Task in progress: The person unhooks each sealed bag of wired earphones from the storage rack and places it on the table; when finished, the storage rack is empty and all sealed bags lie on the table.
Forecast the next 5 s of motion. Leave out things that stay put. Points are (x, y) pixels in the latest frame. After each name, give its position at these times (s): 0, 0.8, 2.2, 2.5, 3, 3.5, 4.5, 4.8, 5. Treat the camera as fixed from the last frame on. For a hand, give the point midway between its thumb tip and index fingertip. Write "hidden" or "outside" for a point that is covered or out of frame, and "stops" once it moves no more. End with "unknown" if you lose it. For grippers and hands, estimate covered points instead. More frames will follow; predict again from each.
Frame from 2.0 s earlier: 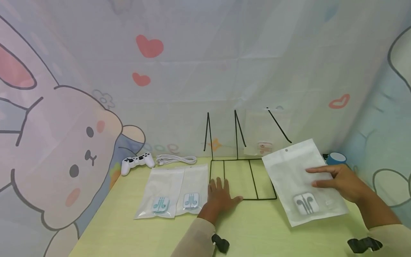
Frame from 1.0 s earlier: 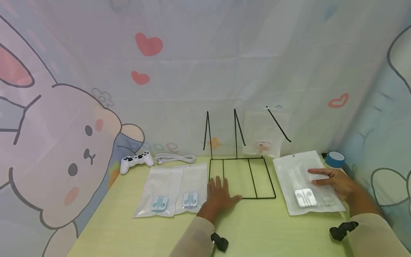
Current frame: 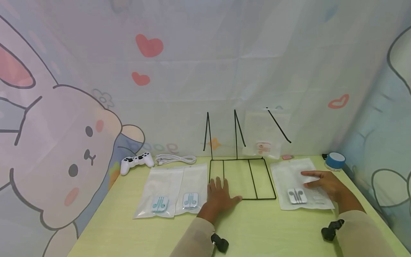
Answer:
sealed bag of pink earphones: (266, 133) (266, 133) (266, 133) (266, 133) (266, 133) (267, 135) (273, 138) (279, 140) (281, 141)
right hand: (295, 176) (299, 175) (280, 150) (275, 147) (268, 143) (264, 142) (273, 142) (277, 144) (280, 145)

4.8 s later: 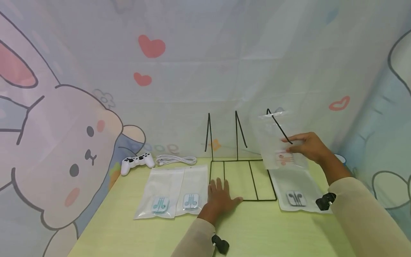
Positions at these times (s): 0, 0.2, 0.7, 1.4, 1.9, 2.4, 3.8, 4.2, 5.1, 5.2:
sealed bag of pink earphones: (279, 141) (281, 142) (287, 146) (295, 158) (300, 166) (301, 173) (302, 183) (315, 188) (334, 190) (335, 190)
right hand: (278, 145) (281, 146) (285, 151) (293, 161) (297, 167) (299, 174) (300, 185) (313, 185) (328, 181) (328, 182)

